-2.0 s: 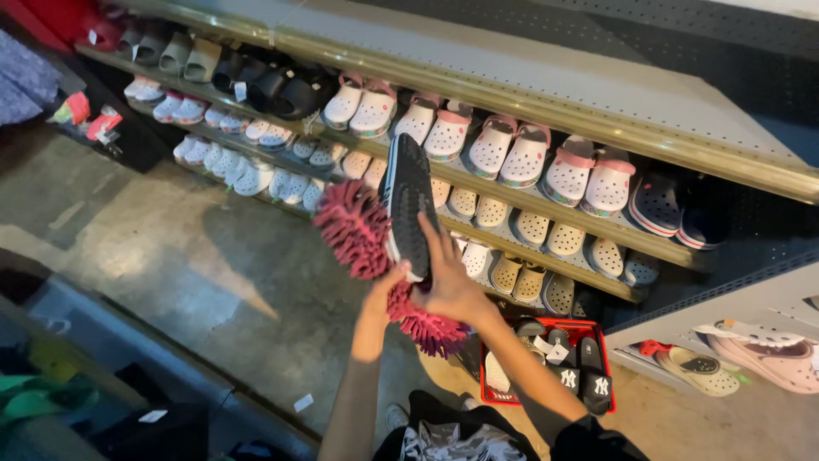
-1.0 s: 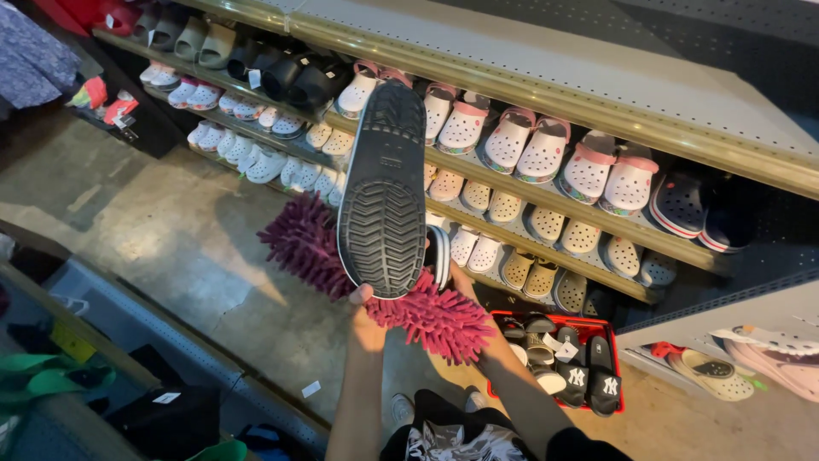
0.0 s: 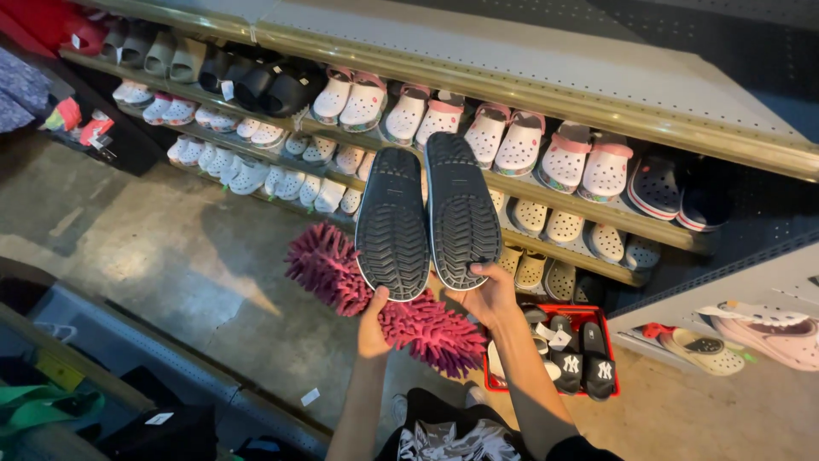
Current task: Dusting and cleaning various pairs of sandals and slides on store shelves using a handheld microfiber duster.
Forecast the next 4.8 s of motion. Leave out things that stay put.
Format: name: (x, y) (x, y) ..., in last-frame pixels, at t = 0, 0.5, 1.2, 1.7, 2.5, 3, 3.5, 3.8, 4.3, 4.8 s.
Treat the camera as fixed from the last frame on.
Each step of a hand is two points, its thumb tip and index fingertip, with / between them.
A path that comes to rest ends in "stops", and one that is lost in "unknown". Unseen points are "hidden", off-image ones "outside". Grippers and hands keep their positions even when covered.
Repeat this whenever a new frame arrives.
maroon microfiber duster: (384, 307) (405, 324) (396, 322) (392, 331) (370, 206) (322, 202) (265, 314) (291, 333) (247, 316) (180, 279)
pair of black Crocs slides with white trim: (427, 218) (437, 220) (421, 225) (458, 220) (436, 265) (408, 249) (315, 244) (274, 254) (199, 233) (118, 201)
left hand: (383, 291)/(394, 275) (389, 303)/(405, 280) (371, 296)/(398, 279) (386, 328)/(377, 303) (374, 204)/(354, 181) (328, 207)/(304, 183) (246, 329)/(256, 326) (262, 314)/(274, 295) (191, 304)/(211, 280) (118, 268)/(147, 250)
right hand: (477, 266)/(454, 249) (509, 252)/(485, 237) (457, 255)/(450, 243) (470, 242)/(464, 225) (480, 270)/(482, 239) (401, 259)/(411, 216) (315, 260)/(327, 200) (254, 285)/(228, 225) (194, 266)/(145, 232) (103, 222)/(57, 213)

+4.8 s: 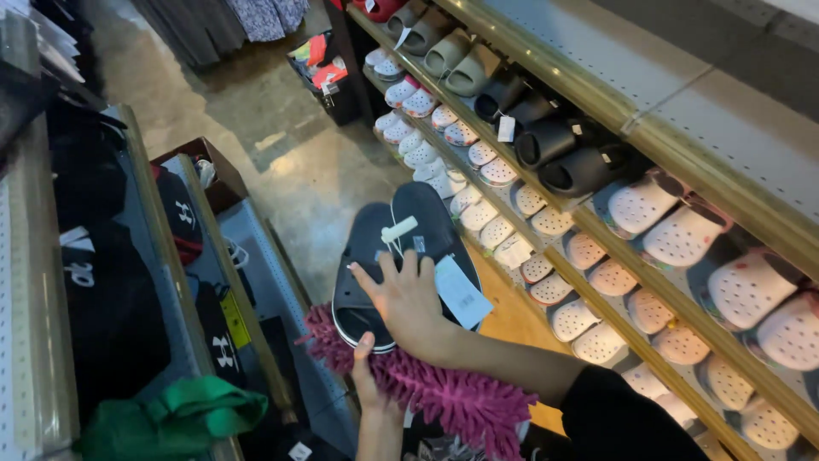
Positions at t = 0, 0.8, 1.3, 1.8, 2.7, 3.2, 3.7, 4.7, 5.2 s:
maroon microfiber duster: (416, 382) (351, 196) (371, 84) (368, 5) outside outside outside (434, 107) (488, 248)
pair of black Crocs slides with white trim: (403, 262) (353, 107) (405, 24) outside outside outside outside hidden hidden
left hand: (366, 337)/(390, 313) (316, 172)/(334, 150) (353, 54)/(387, 51) outside outside outside outside (424, 120)/(455, 105) (472, 257)/(509, 257)
right hand: (388, 294)/(355, 264) (405, 136)/(416, 101) (454, 63)/(428, 60) (429, 27)/(442, 25) outside outside outside (363, 183)/(374, 190) (386, 305)/(399, 323)

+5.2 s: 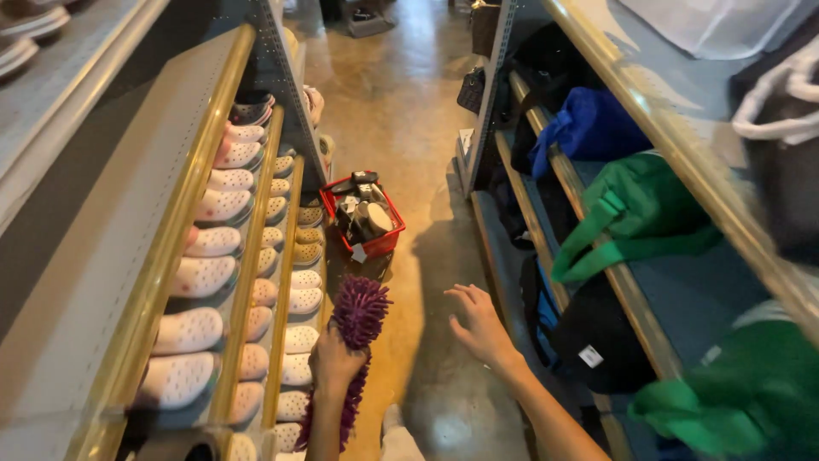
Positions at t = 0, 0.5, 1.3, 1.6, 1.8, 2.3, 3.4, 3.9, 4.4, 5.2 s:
maroon microfiber duster: (348, 343) (407, 263) (402, 194) (395, 225) (401, 230) (413, 228) (395, 127) (391, 98) (401, 116) (361, 51)
pair of beige and white NY slides: (377, 218) (377, 218) (377, 218) (377, 218) (377, 218) (415, 185) (343, 111) (336, 126) (334, 135) (371, 110)
left hand: (365, 345)/(342, 324) (415, 270)/(405, 245) (409, 199)/(381, 183) (404, 221)/(400, 233) (398, 224)/(403, 229) (414, 220)/(417, 228) (416, 123)/(402, 122) (413, 96)/(400, 98) (423, 115)/(405, 113) (380, 63)/(361, 56)
right hand: (452, 320)/(448, 294) (444, 243)/(443, 215) (417, 175)/(416, 173) (425, 192)/(425, 191) (423, 202)/(427, 204) (421, 192)/(425, 199) (383, 110)/(378, 118) (385, 118)/(374, 127) (386, 129)/(375, 130) (389, 90)/(375, 98)

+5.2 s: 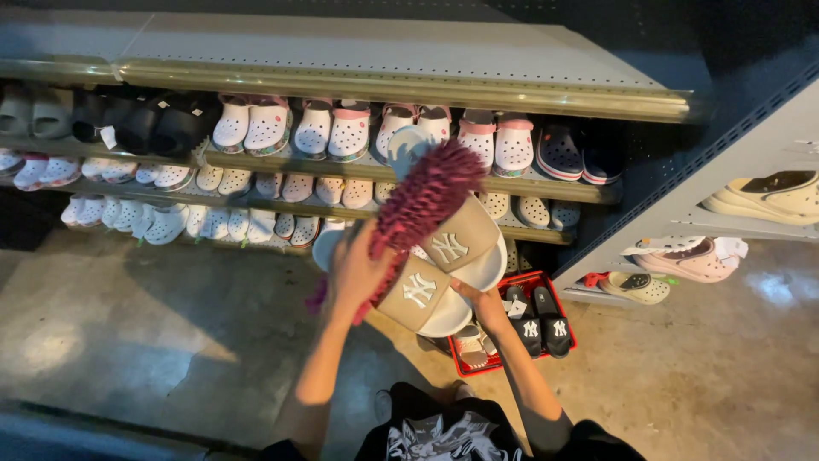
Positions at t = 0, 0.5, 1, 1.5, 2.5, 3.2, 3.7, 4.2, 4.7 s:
maroon microfiber duster: (407, 218) (378, 219) (451, 271) (426, 309) (353, 247) (259, 252) (426, 238) (401, 251) (250, 359)
pair of beige and white NY slides: (433, 256) (432, 255) (409, 207) (432, 215) (398, 264) (441, 222) (421, 284) (408, 290) (352, 260)
left hand: (389, 247)/(373, 214) (368, 229)/(355, 211) (432, 295)/(416, 263) (411, 323)/(408, 299) (300, 289)/(309, 277) (257, 259)/(272, 248) (416, 233)/(411, 233) (399, 251)/(394, 228) (236, 365)/(237, 346)
right hand: (455, 283)/(457, 263) (458, 276)/(460, 254) (450, 265)/(449, 249) (471, 262)/(475, 238) (450, 280)/(440, 258) (486, 254)/(489, 231) (455, 270)/(434, 250) (456, 276)/(422, 258) (402, 265)/(403, 258)

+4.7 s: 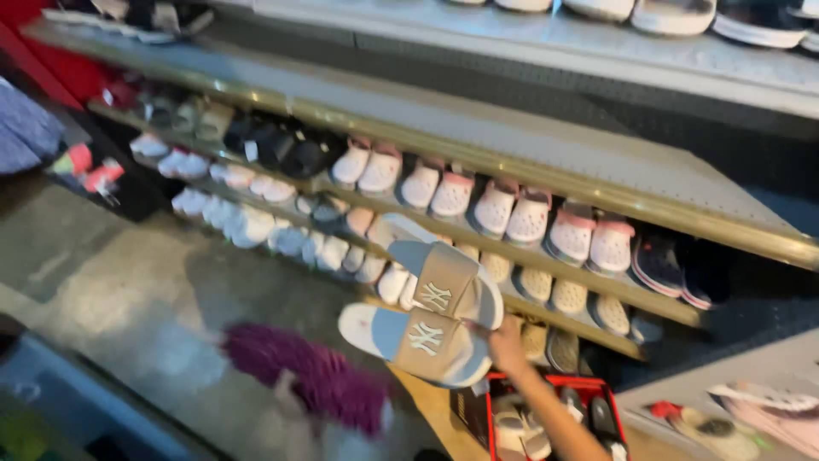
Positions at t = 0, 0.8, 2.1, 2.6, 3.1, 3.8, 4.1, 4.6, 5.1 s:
maroon microfiber duster: (310, 374) (239, 323) (137, 124) (110, 85) (159, 88) (171, 100) (202, 162) (291, 286) (367, 364)
pair of beige and white NY slides: (425, 307) (264, 223) (160, 85) (156, 71) (148, 65) (154, 53) hidden hidden hidden
left hand: (297, 376)/(302, 358) (247, 308)/(235, 300) (142, 118)/(135, 111) (124, 91)/(112, 78) (151, 96)/(159, 69) (164, 111)/(167, 88) (193, 167)/(204, 148) (271, 296)/(285, 293) (376, 364)/(384, 371)
right hand: (471, 325)/(472, 319) (309, 266)/(302, 256) (163, 118)/(166, 122) (182, 117)/(181, 125) (175, 97)/(179, 85) (164, 143)/(168, 138) (106, 284)/(119, 282) (177, 371)/(190, 374) (335, 440)/(354, 438)

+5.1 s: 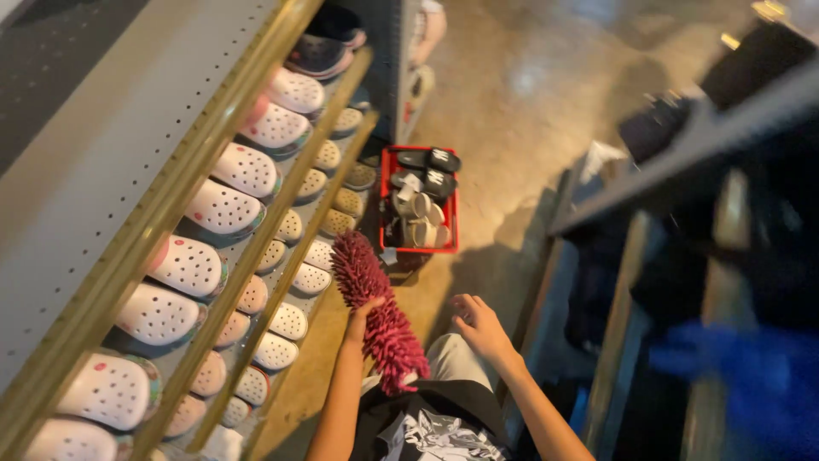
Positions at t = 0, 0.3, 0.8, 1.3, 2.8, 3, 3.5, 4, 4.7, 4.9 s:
maroon microfiber duster: (377, 311) (415, 261) (449, 231) (415, 224) (345, 377) (386, 315) (348, 327) (302, 319) (303, 240) (341, 234)
pair of black NY slides: hidden hidden (399, 194) (396, 197) (328, 295) (388, 313) (342, 270) (313, 235) (363, 277) (345, 287)
left hand: (379, 300)/(384, 294) (412, 249)/(419, 249) (431, 223)/(431, 219) (414, 214)/(402, 229) (414, 393)/(349, 382) (443, 359)/(369, 328) (395, 332)/(334, 342) (308, 305)/(266, 348) (312, 246)/(279, 230) (348, 240)/(322, 204)
right hand: (456, 320)/(453, 304) (471, 236)/(458, 225) (450, 199)/(434, 189) (413, 192)/(410, 185) (358, 244)/(313, 254) (362, 269)/(362, 285) (345, 266)/(341, 280) (301, 259)/(302, 267) (388, 297)/(375, 283) (370, 286)/(362, 286)

